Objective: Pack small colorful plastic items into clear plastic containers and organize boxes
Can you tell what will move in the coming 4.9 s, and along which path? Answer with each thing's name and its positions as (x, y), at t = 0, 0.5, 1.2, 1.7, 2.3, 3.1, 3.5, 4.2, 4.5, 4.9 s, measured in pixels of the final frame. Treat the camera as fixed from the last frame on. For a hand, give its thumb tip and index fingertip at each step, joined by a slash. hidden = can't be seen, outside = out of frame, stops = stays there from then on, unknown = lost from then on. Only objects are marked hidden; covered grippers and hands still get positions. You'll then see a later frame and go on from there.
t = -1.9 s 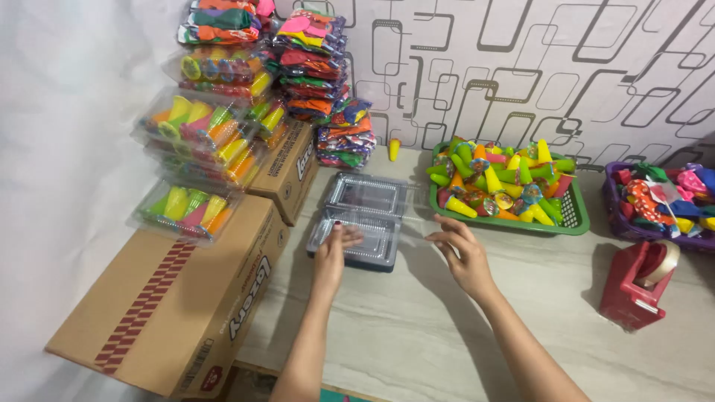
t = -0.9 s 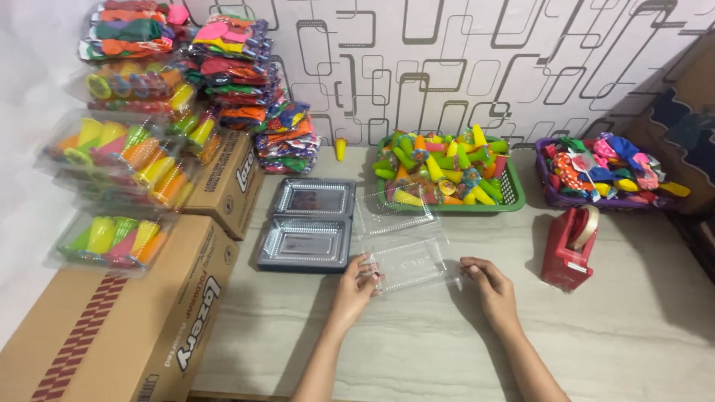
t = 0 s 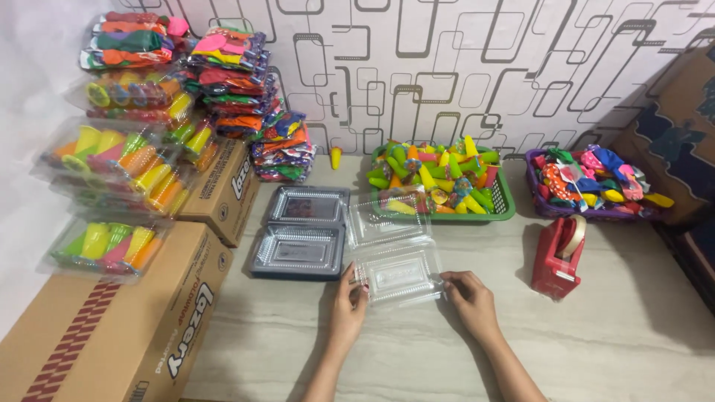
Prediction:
clear plastic clamshell container: (394, 248) (390, 254) (401, 286) (406, 284) (411, 285) (411, 285) (411, 285) (411, 285) (411, 285) (398, 284)
pink plastic cone: hidden hidden (424, 207) (424, 207) (424, 207) (424, 207) (430, 206) (435, 246) (419, 282) (411, 288)
left hand: (364, 290)/(352, 264) (367, 290)/(355, 266) (371, 297)/(361, 271) (375, 289)/(373, 267) (401, 247)/(401, 227) (414, 220)/(412, 207) (416, 216)/(421, 204) (426, 251)/(431, 242) (408, 284)/(416, 273) (371, 294)/(375, 280)
right hand: (449, 285)/(443, 278) (448, 285)/(441, 279) (445, 285)/(441, 274) (449, 284)/(443, 273) (461, 252)/(456, 243) (424, 216)/(434, 208) (433, 213)/(442, 208) (449, 244)/(455, 236) (427, 293)/(430, 282) (418, 305)/(419, 301)

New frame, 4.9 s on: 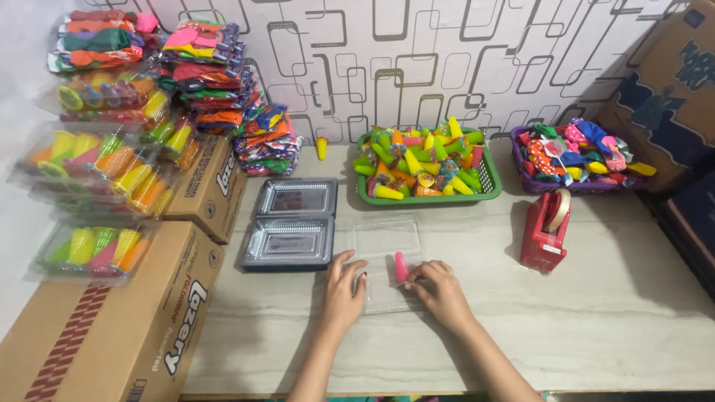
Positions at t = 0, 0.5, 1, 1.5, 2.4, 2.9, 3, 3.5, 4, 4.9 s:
clear plastic clamshell container: (388, 266) (391, 265) (396, 261) (402, 234) (402, 238) (408, 233) stops
pink plastic cone: (401, 269) (404, 275) (408, 270) (388, 261) (375, 260) (381, 255) stops
left hand: (363, 278)/(366, 264) (356, 276)/(363, 262) (359, 270)/(365, 259) (365, 249)/(364, 230) (378, 277)/(371, 259) (389, 283)/(380, 256) (390, 282)/(380, 256) (389, 281)/(381, 257) (388, 218)/(379, 198) (390, 152)/(394, 149)
right hand: (409, 286)/(411, 281) (410, 293)/(416, 291) (412, 288)/(419, 285) (398, 275)/(399, 269) (388, 272)/(390, 268) (397, 270)/(396, 267) (396, 272)/(395, 268) (394, 271)/(394, 267) (420, 198)/(422, 195) (401, 160)/(396, 151)

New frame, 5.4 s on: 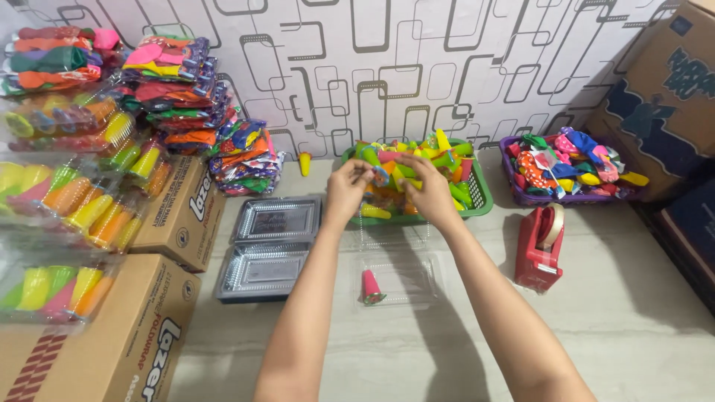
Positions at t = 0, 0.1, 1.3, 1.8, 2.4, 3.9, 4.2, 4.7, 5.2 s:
orange plastic cone: (385, 172) (387, 181) (396, 272) (391, 274) (381, 277) (391, 283) stops
left hand: (373, 174)/(372, 167) (372, 179)/(371, 172) (389, 264)/(388, 257) (377, 275)/(377, 265) (368, 300)/(368, 292) (381, 262)/(379, 249) (396, 219)/(396, 207) (408, 182)/(408, 172) (409, 183)/(411, 165)
right hand: (400, 181)/(395, 157) (392, 189)/(388, 164) (403, 280)/(401, 265) (400, 285)/(399, 273) (386, 287)/(389, 283) (435, 247)/(434, 244) (449, 214)/(448, 214) (424, 181)/(430, 160) (425, 175)/(430, 161)

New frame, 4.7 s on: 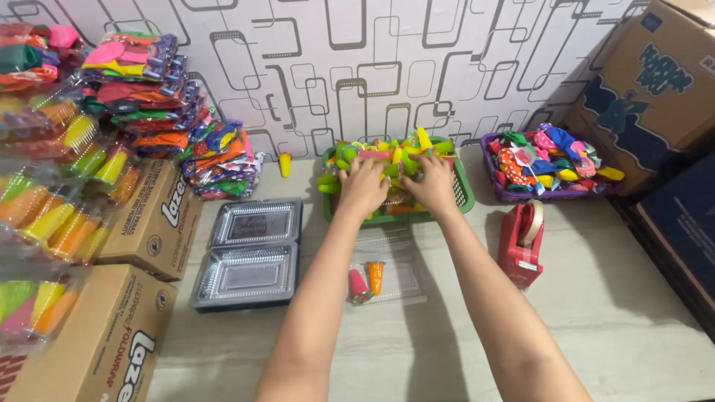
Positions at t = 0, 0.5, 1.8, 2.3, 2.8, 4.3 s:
green plastic cone: hidden hidden (402, 262) (389, 289) (387, 291) (374, 288)
left hand: (388, 180)/(388, 169) (388, 181)/(390, 162) (392, 271)/(396, 250) (383, 301)/(383, 287) (364, 308)/(363, 289) (355, 306)/(361, 294)
right hand: (404, 178)/(410, 157) (405, 172)/(410, 158) (406, 281)/(419, 263) (388, 306)/(406, 296) (384, 307)/(400, 297) (379, 302)/(384, 296)

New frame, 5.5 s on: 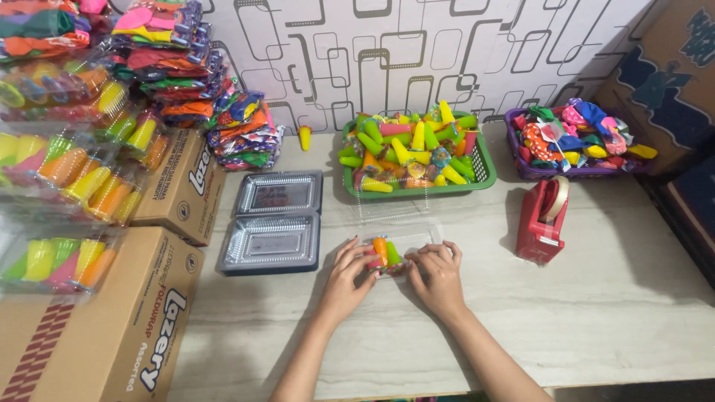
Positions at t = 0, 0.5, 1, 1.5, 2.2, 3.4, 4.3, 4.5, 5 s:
yellow plastic cone: hidden hidden hidden hidden (449, 153) (404, 227) (401, 250) stops
left hand: (378, 274)/(380, 256) (372, 258)/(376, 243) (383, 188)/(387, 174) (426, 159)/(428, 152) (434, 157)/(439, 144) (402, 237)/(397, 240) (384, 277)/(376, 253) (379, 276)/(375, 259) (376, 269)/(378, 259)
right hand: (410, 262)/(407, 259) (421, 250)/(417, 249) (441, 168)/(439, 167) (454, 160)/(454, 154) (468, 151)/(468, 148) (410, 225)/(419, 212) (404, 244)/(408, 237) (406, 248)/(409, 241) (408, 253)/(406, 248)

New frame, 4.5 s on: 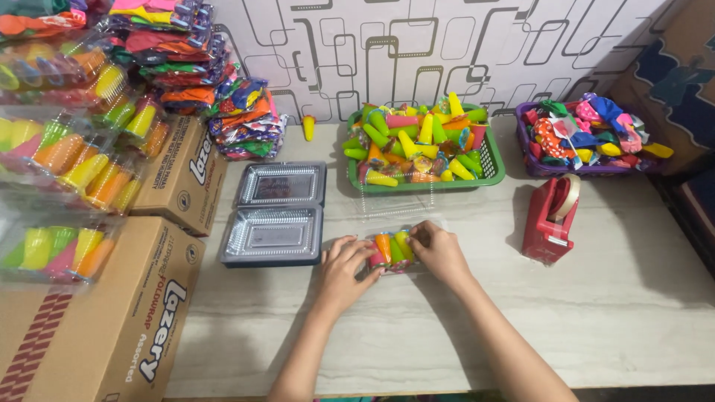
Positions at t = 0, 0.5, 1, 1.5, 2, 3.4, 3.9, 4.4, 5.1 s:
orange plastic cone: hidden hidden hidden (373, 155) (373, 155) (373, 153) (374, 156) (381, 145) (404, 190)
left hand: (381, 271)/(377, 254) (379, 264)/(380, 254) (379, 266)/(380, 258) (378, 266)/(379, 257) (377, 263)/(378, 254) (369, 169)/(373, 167) (367, 163)/(372, 157) (381, 155)/(377, 142) (397, 199)/(397, 189)
right hand: (410, 242)/(412, 235) (411, 249)/(409, 243) (407, 248)/(405, 243) (408, 250)/(405, 245) (411, 246)/(408, 241) (385, 162)/(383, 157) (387, 158)/(386, 154) (389, 148)/(387, 143) (405, 196)/(403, 183)

